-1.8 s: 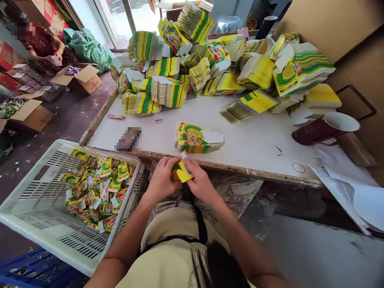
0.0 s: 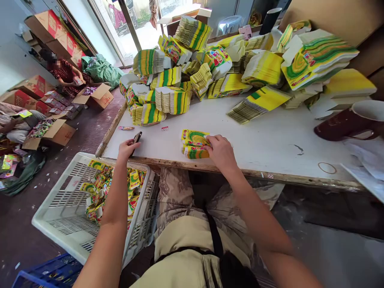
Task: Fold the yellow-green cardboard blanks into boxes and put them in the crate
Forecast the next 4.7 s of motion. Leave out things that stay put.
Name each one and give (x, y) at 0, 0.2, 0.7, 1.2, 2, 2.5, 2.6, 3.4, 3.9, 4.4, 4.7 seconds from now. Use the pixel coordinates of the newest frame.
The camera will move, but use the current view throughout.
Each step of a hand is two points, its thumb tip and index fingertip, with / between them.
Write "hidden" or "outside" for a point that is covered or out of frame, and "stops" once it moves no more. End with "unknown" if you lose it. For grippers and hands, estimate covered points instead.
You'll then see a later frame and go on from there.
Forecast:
black smartphone: (137, 138) (125, 142) (125, 143) (125, 143) (126, 141) (138, 142) (140, 142) (136, 147) stops
yellow-green cardboard box blank: (197, 138) (197, 138) (196, 138) (198, 136) (197, 136) (198, 136) (197, 137) (164, 170) (179, 168) (191, 170) (198, 175)
left hand: (140, 144)/(135, 141) (125, 138)/(130, 139) (116, 139)/(130, 137) (116, 138)/(129, 136) (127, 135)/(130, 138) (145, 146)/(138, 140) (146, 147)/(138, 140) (151, 164)/(167, 159) (174, 164)/(175, 161) (197, 188)/(189, 162) (198, 189)/(195, 162)
right hand: (207, 144)/(204, 138) (207, 145)/(204, 139) (207, 145)/(204, 138) (206, 147)/(205, 135) (207, 146)/(203, 136) (207, 147)/(204, 136) (207, 146)/(204, 136) (176, 187)/(177, 173) (190, 174)/(193, 176) (198, 177)/(197, 167) (197, 171)/(190, 161)

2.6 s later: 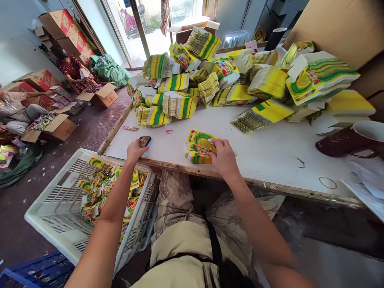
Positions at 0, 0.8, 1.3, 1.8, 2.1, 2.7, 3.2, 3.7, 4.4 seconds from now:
yellow-green cardboard box blank: (203, 142) (170, 173) (186, 171) (198, 174) (203, 179) (202, 179) (195, 177) (194, 176) hidden
left hand: (150, 148)/(142, 140) (157, 165)/(173, 161) (179, 167)/(181, 164) (200, 192)/(194, 166) (201, 194)/(201, 166) (197, 193)/(199, 172) (193, 185)/(190, 169) (192, 185)/(191, 168) (115, 170)/(105, 164)
right hand: (211, 152)/(209, 142) (179, 190)/(181, 176) (195, 178)/(198, 180) (204, 182)/(203, 171) (202, 175)/(195, 165) (197, 187)/(193, 168) (201, 180)/(198, 166) (198, 181)/(199, 172) (214, 150)/(212, 142)

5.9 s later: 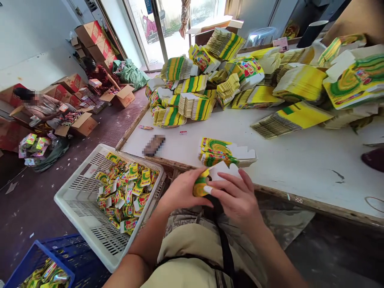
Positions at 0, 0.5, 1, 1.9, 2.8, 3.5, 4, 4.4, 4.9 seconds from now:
yellow-green cardboard box blank: (209, 179) (215, 189) (210, 181) (163, 166) hidden hidden hidden hidden hidden
yellow-green cardboard box blank: hidden hidden hidden hidden (182, 170) (207, 180) (216, 189) (208, 187) (206, 180)
left hand: (211, 206)/(204, 168) (212, 203)/(215, 181) (204, 193)/(205, 175) (168, 177)/(161, 163) (176, 166)/(186, 162) (205, 203)/(195, 161) (215, 202)/(216, 177) (208, 195)/(206, 174) (208, 192)/(205, 173)
right hand: (220, 189)/(213, 189) (218, 180)/(213, 169) (213, 184)/(216, 165) (215, 171)/(220, 153) (189, 194)/(192, 178) (222, 183)/(214, 186) (214, 182)/(207, 170) (212, 188)/(205, 172) (211, 188)/(206, 184)

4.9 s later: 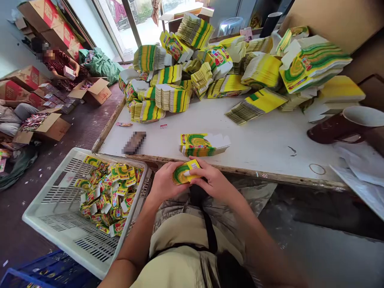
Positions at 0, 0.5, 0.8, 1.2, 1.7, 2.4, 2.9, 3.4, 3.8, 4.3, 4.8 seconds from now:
yellow-green cardboard box blank: (186, 172) (137, 162) (176, 169) (179, 172) hidden hidden hidden hidden hidden hidden hidden
yellow-green cardboard box blank: hidden hidden hidden hidden (195, 139) (162, 168) (181, 166) (194, 179) (184, 178) (185, 174) (123, 162)
left hand: (189, 182)/(185, 165) (149, 168)/(139, 156) (180, 178)/(175, 161) (182, 181)/(178, 164) (137, 167)/(121, 156) (150, 169)/(166, 158) (168, 175)/(167, 155) (193, 189)/(190, 164) (189, 189)/(186, 166) (186, 186)/(183, 168) (135, 169)/(119, 156)
right hand: (190, 179)/(186, 175) (194, 159)/(196, 145) (181, 173)/(177, 165) (182, 178)/(179, 171) (204, 145)/(203, 136) (169, 187)/(171, 172) (196, 170)/(194, 171) (190, 172)/(189, 159) (184, 184)/(180, 164) (191, 180)/(186, 176) (194, 157)/(198, 142)

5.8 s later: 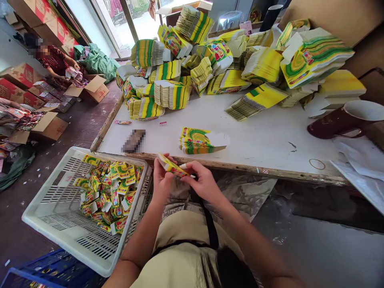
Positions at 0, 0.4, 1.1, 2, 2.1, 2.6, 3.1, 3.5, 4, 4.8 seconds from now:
yellow-green cardboard box blank: (172, 166) (185, 168) (189, 174) (184, 168) (170, 165) hidden hidden hidden hidden hidden
yellow-green cardboard box blank: hidden hidden hidden hidden hidden (195, 136) (164, 167) (179, 165) (184, 168) (179, 171)
left hand: (169, 171)/(169, 158) (177, 189)/(169, 152) (190, 185)/(188, 170) (181, 177)/(179, 160) (167, 173)/(160, 157) (169, 170)/(163, 157) (156, 168)/(168, 158) (165, 171)/(165, 156) (190, 181)/(178, 159) (184, 181)/(184, 167)
right hand: (180, 177)/(182, 173) (198, 169)/(192, 174) (185, 179)/(183, 158) (182, 176)/(186, 153) (183, 173)/(190, 148) (204, 147)/(205, 135) (172, 184)/(174, 176) (196, 167)/(199, 174) (192, 170)/(188, 157) (181, 179)/(177, 163)

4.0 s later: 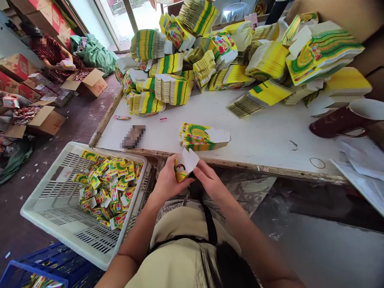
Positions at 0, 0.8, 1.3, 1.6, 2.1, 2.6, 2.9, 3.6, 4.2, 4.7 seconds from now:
yellow-green cardboard box blank: hidden hidden hidden hidden hidden hidden (195, 135) (165, 160) (179, 158) (183, 168)
left hand: (191, 178)/(179, 156) (184, 178)/(185, 164) (183, 179)/(179, 162) (185, 177)/(182, 160) (184, 177)/(181, 162) (183, 178)/(177, 161) (138, 170)/(125, 159) (167, 161)/(179, 149) (172, 161)/(174, 154) (191, 188)/(181, 157)
right hand: (193, 168)/(189, 154) (182, 176)/(177, 160) (192, 172)/(186, 168) (188, 173)/(185, 163) (186, 177)/(182, 159) (186, 170)/(186, 153) (201, 141)/(203, 134) (177, 171)/(182, 158) (187, 166)/(188, 166) (191, 171)/(184, 171)

